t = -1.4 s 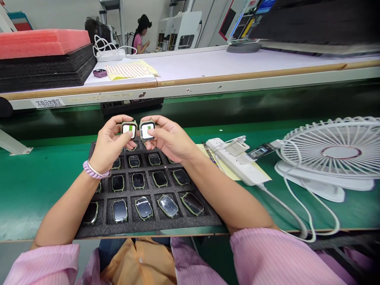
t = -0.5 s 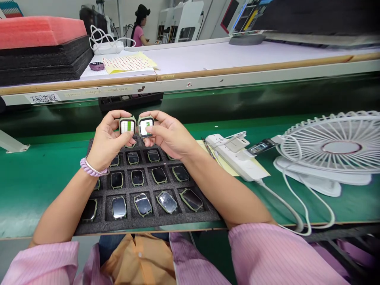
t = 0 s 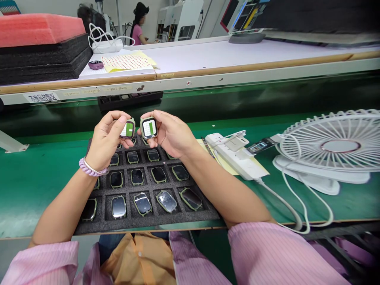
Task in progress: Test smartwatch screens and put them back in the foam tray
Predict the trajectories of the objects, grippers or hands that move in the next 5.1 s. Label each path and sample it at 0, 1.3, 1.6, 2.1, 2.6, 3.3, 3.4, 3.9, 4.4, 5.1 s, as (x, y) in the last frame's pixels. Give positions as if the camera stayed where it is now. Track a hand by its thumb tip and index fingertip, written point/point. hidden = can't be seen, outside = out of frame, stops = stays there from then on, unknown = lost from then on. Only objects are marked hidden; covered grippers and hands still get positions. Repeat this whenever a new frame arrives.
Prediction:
green-cased smartwatch: (127, 129) (126, 127) (127, 126) (126, 120) (128, 122) (129, 122) (129, 121) (127, 122) stops
left hand: (134, 118)/(128, 120) (141, 130)/(127, 119) (134, 117)/(127, 117) (133, 130)/(126, 106) (133, 129)/(129, 109) (132, 132)/(130, 107) (132, 133)/(130, 107) (131, 132)/(128, 108) (132, 133)/(126, 113) (132, 133)/(127, 114)
right hand: (148, 110)/(142, 119) (141, 126)/(143, 118) (146, 113)/(146, 117) (140, 131)/(142, 114) (142, 123)/(144, 114) (142, 127)/(145, 113) (143, 131)/(145, 113) (147, 134)/(144, 113) (145, 132)/(143, 114) (142, 127)/(142, 115)

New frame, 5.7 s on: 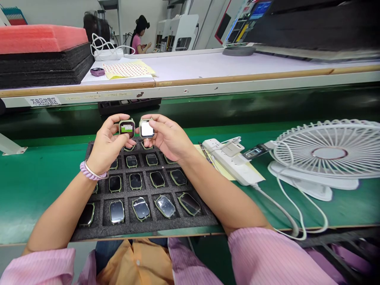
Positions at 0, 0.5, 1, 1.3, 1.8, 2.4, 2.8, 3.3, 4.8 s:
right hand: (145, 122)/(142, 119) (144, 136)/(140, 118) (142, 128)/(141, 121) (142, 127)/(142, 120) (142, 141)/(140, 118) (143, 127)/(142, 121) (143, 132)/(142, 122) (140, 133)/(142, 122) (143, 141)/(144, 119)

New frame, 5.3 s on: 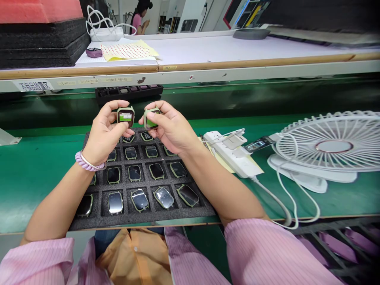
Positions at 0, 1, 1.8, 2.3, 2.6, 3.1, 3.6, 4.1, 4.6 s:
left hand: (130, 126)/(127, 106) (130, 126)/(127, 106) (131, 126)/(126, 107) (128, 122)/(124, 106) (125, 116)/(125, 105) stops
right hand: (142, 112)/(146, 110) (147, 114)/(143, 109) (145, 110)/(142, 111) (144, 110)/(141, 111) (144, 108)/(142, 110) (144, 109)/(141, 111) (142, 110)/(141, 110) (141, 111)/(140, 112) (144, 107)/(139, 113)

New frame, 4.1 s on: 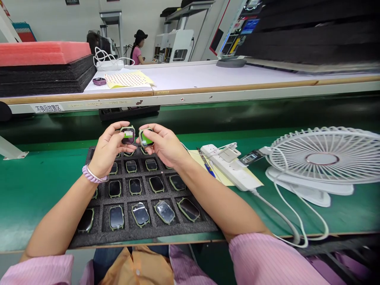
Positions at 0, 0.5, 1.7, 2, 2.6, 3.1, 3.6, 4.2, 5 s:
right hand: (140, 129)/(139, 130) (142, 126)/(139, 130) (144, 146)/(139, 127) (147, 146)/(139, 127) (141, 138)/(138, 128) (144, 142)/(139, 128) (140, 139)/(138, 128) (144, 146)/(137, 128) (145, 141)/(139, 127)

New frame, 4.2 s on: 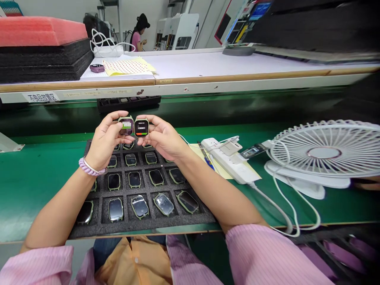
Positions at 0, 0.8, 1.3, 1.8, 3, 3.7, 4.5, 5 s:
left hand: (124, 124)/(127, 114) (123, 124)/(127, 115) (123, 124)/(126, 115) (125, 125)/(127, 114) (131, 137)/(126, 118) stops
right hand: (144, 138)/(137, 119) (146, 133)/(139, 119) (143, 139)/(137, 119) (144, 134)/(139, 119) (145, 133)/(139, 119) (143, 135)/(139, 119) (146, 135)/(140, 119) (144, 121)/(141, 118)

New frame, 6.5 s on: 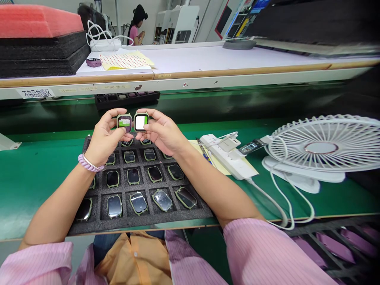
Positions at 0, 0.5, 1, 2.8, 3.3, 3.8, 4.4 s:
right hand: (141, 127)/(137, 113) (140, 123)/(139, 114) (139, 134)/(138, 113) (135, 132)/(137, 112) (140, 132)/(140, 112) (138, 120)/(141, 115) (143, 110)/(143, 116)

